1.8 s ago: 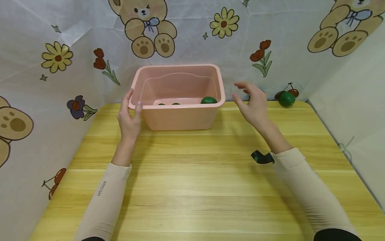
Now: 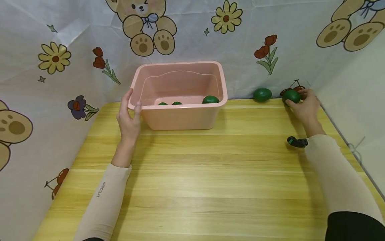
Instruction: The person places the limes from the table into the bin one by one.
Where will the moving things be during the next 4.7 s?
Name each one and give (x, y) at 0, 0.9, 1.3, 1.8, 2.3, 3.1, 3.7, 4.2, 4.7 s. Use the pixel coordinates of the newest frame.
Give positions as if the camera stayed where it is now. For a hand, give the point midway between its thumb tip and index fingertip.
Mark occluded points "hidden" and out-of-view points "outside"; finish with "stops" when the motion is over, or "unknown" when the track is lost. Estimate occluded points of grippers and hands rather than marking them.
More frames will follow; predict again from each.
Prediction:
green lime: (292, 97) (271, 90) (257, 86) (227, 92) (209, 95) (174, 105) stops
right hand: (299, 94) (277, 86) (261, 82) (231, 86) (213, 88) (232, 82) (253, 85) (266, 90) (271, 93)

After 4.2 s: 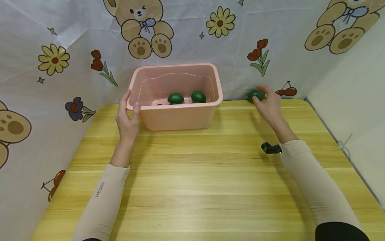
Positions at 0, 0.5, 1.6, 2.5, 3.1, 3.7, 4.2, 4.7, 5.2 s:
green lime: (256, 96) (256, 96) (255, 96) (246, 98) (236, 87) (214, 88) (209, 92) (204, 102) (204, 102)
right hand: (259, 91) (264, 94) (260, 94) (249, 97) (239, 87) (216, 88) (210, 93) (211, 96) (212, 96)

